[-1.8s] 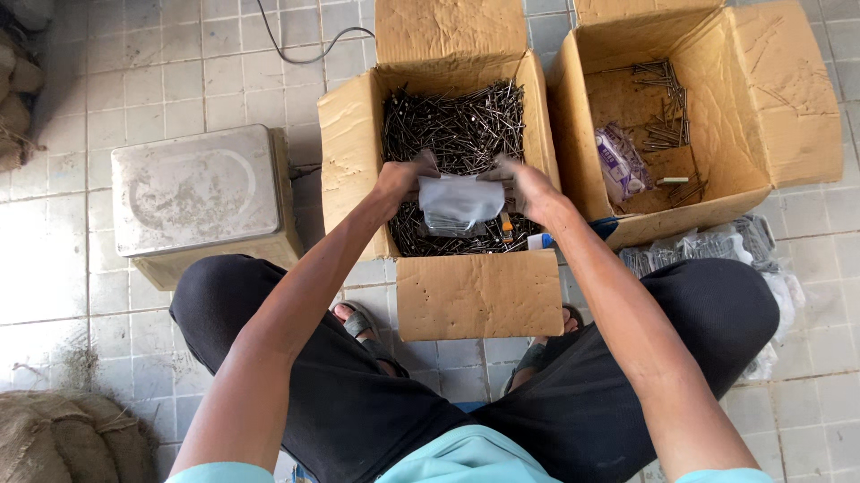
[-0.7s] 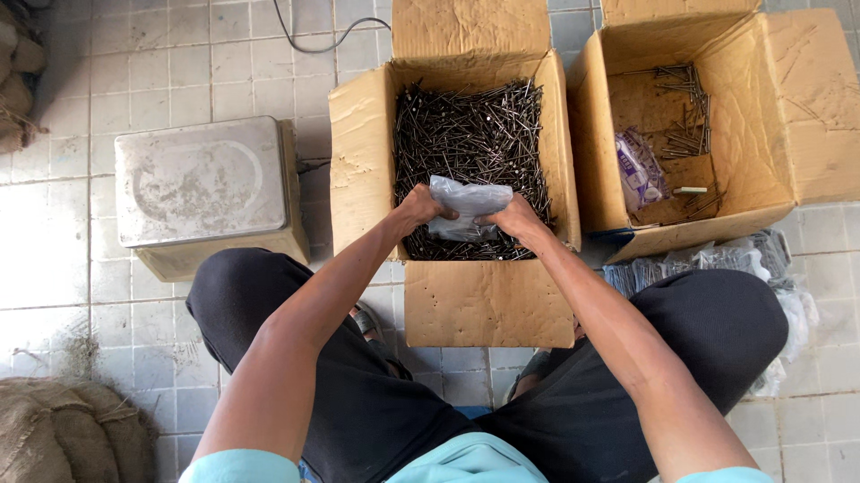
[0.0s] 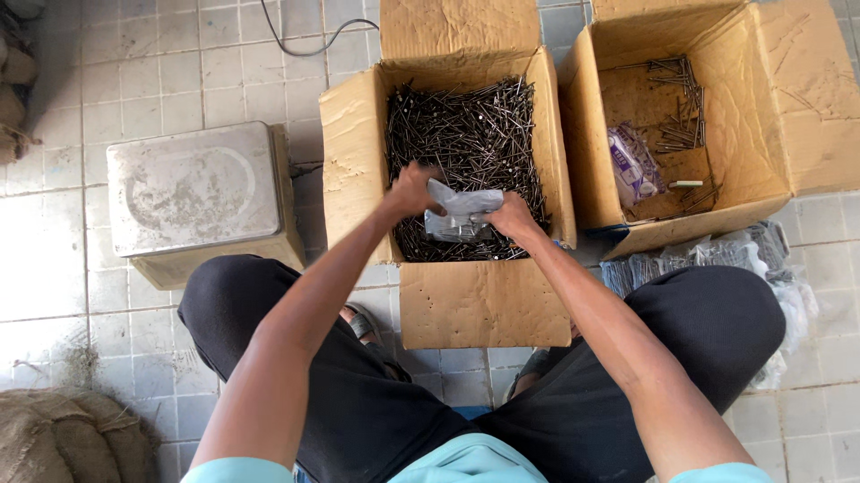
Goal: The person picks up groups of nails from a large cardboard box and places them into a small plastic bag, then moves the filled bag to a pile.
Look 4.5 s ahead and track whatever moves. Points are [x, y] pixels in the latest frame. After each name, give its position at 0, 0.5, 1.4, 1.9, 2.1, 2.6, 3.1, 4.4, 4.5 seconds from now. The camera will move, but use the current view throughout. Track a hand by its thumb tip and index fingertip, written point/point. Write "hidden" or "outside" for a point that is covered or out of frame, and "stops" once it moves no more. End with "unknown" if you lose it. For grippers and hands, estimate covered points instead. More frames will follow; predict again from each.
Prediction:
left hand: [450, 218]/[444, 177] [460, 196]/[464, 175] [461, 187]/[471, 185] [460, 186]/[458, 185] [468, 182]/[470, 179] [467, 186]/[477, 184] [460, 187]/[465, 196] [464, 221]/[459, 202] [462, 231]/[463, 207]

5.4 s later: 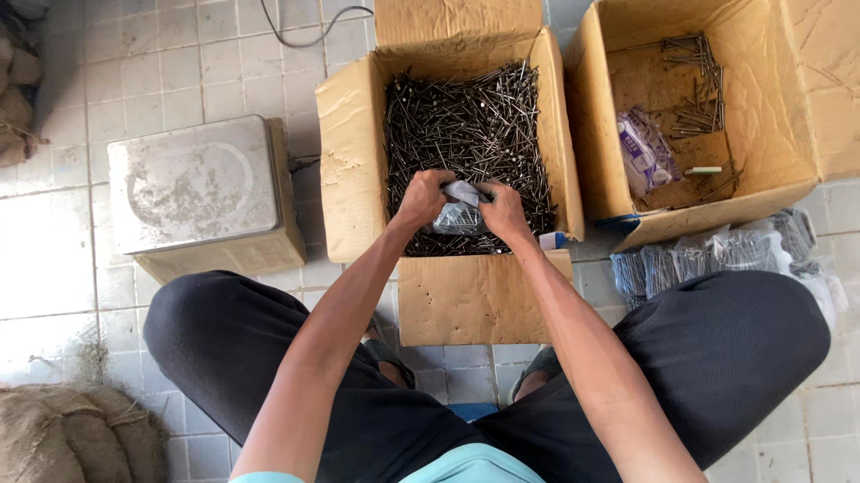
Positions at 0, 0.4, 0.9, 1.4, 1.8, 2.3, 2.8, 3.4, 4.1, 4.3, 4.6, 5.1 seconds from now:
left hand: [446, 191]/[457, 178] [443, 193]/[458, 179] [462, 190]/[473, 183] [462, 189]/[473, 187] [467, 210]/[463, 208] [465, 216]/[457, 194] [467, 199]/[469, 191] [461, 205]/[461, 196] [449, 194]/[461, 193] [448, 196]/[459, 183] [462, 203]/[468, 198] [462, 202]/[464, 188]
right hand: [469, 193]/[469, 184] [462, 201]/[463, 195] [462, 198]/[462, 192] [460, 195]/[458, 191] [463, 197]/[459, 194] [461, 207]/[464, 197] [462, 201]/[464, 193] [454, 220]/[460, 201] [463, 206]/[464, 196] [466, 204]/[466, 197] [468, 208]/[465, 203] [509, 227]/[520, 222]

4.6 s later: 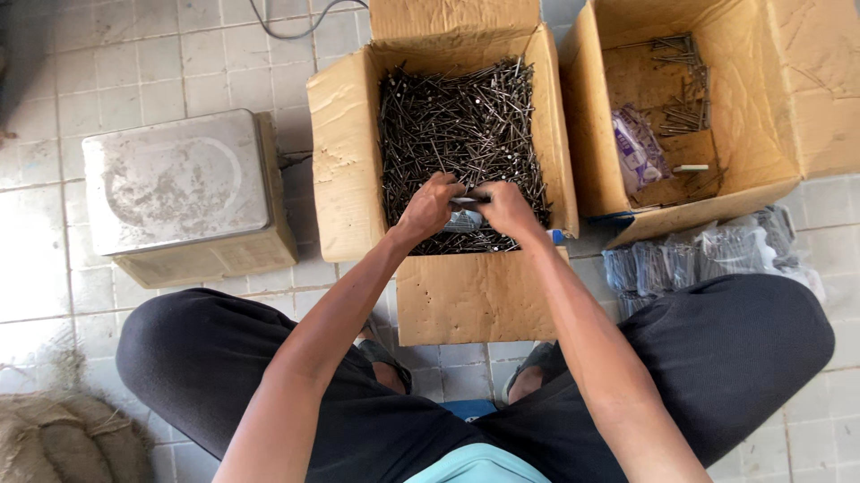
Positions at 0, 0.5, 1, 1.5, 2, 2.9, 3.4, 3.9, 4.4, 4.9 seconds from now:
orange and silver stapler: hidden [511, 204] [508, 171] [507, 176] [473, 196] [465, 203] [465, 201] [467, 201] [466, 202] [457, 200]
left hand: [459, 200]/[466, 194] [459, 199]/[461, 184] [459, 203]/[460, 185] [460, 204]/[461, 182] [460, 204]/[463, 182] [459, 200]/[467, 180] [465, 203]/[468, 179] [481, 218]/[472, 202] [456, 208]/[454, 192] [451, 196]/[452, 190]
right hand: [467, 204]/[465, 199] [506, 224]/[517, 219] [502, 178]/[509, 171] [491, 165]/[502, 165] [460, 213]/[466, 191] [465, 223]/[478, 205] [474, 215]/[482, 203] [480, 206]/[479, 197] [478, 221]/[484, 209] [463, 219]/[463, 204]

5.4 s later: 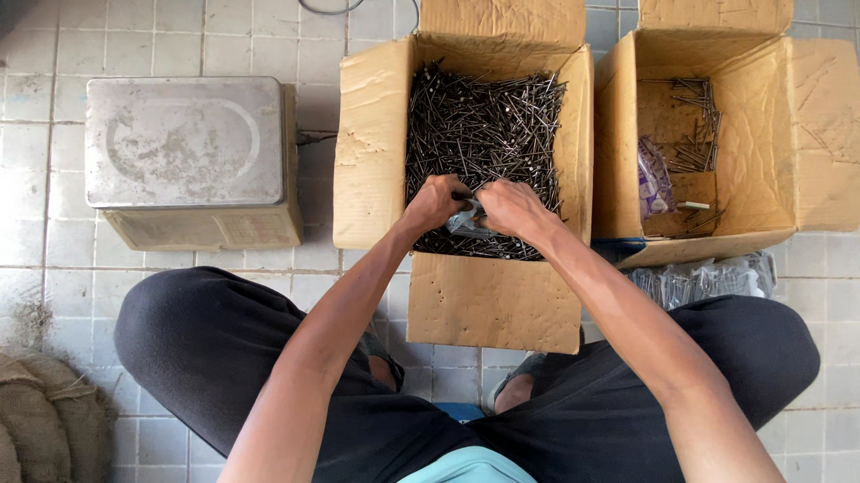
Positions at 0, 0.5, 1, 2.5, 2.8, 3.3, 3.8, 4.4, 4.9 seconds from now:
orange and silver stapler: [474, 203] [479, 205] hidden [468, 204] [469, 202] hidden hidden [516, 200] hidden
left hand: [471, 202]/[473, 195] [479, 243]/[478, 182] [482, 221]/[477, 206] [459, 205]/[463, 196] [465, 235]/[466, 184] [479, 216]/[474, 201] stops
right hand: [483, 222]/[484, 202] [485, 218]/[487, 209] [488, 213]/[486, 210] [470, 224]/[485, 209] [478, 215]/[489, 207] [482, 212]/[482, 207] [484, 211]/[479, 206] [513, 214]/[522, 204] [497, 219]/[491, 205]

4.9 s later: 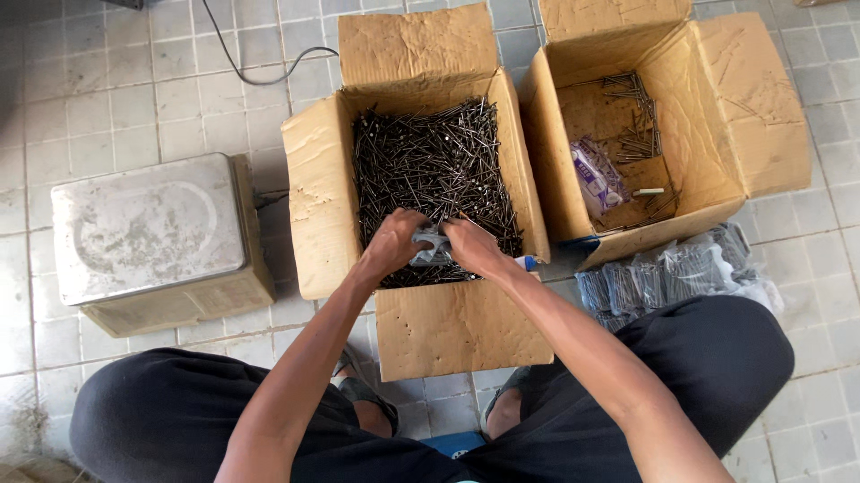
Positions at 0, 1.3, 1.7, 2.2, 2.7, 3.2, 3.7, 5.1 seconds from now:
small clear plastic bag of nails: [431, 247] [578, 176] [830, 247] outside [753, 395] [728, 402] [744, 359] [767, 354]
left hand: [431, 241]/[430, 227] [635, 143]/[639, 140] outside outside [754, 406]/[761, 371] [706, 385]/[756, 382] [694, 374]/[726, 371] [617, 229]/[622, 211]
right hand: [451, 245]/[443, 233] [611, 105]/[555, 115] [823, 278]/[805, 227] outside/[838, 315] [771, 390]/[752, 390] [746, 399]/[731, 400] [780, 354]/[760, 365] [668, 221]/[668, 206]

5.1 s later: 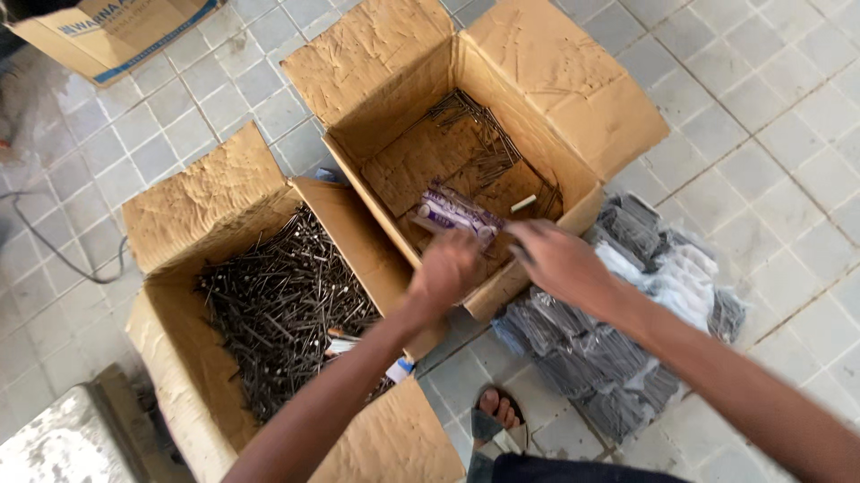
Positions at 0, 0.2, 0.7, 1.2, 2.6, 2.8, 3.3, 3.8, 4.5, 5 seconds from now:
purple and white pack of plastic bags: [458, 216] [458, 216] [447, 237] [460, 234] [456, 225] [459, 218] [457, 223] [449, 226] [444, 213] [437, 217]
left hand: [481, 268]/[479, 247] [446, 240]/[452, 231] [448, 262]/[447, 263] [426, 228]/[432, 194] [446, 226]/[439, 185] [446, 226]/[438, 182] [447, 226]/[441, 194] [439, 221]/[436, 194] [446, 222]/[436, 194] [431, 206]/[433, 197]
right hand: [513, 248]/[507, 231] [484, 221]/[478, 221] [463, 232]/[464, 234] [473, 241]/[482, 236] [460, 203]/[448, 190] [456, 192]/[446, 181] [448, 187]/[443, 186] [438, 200]/[430, 189] [442, 189]/[444, 181] [442, 210]/[436, 202]

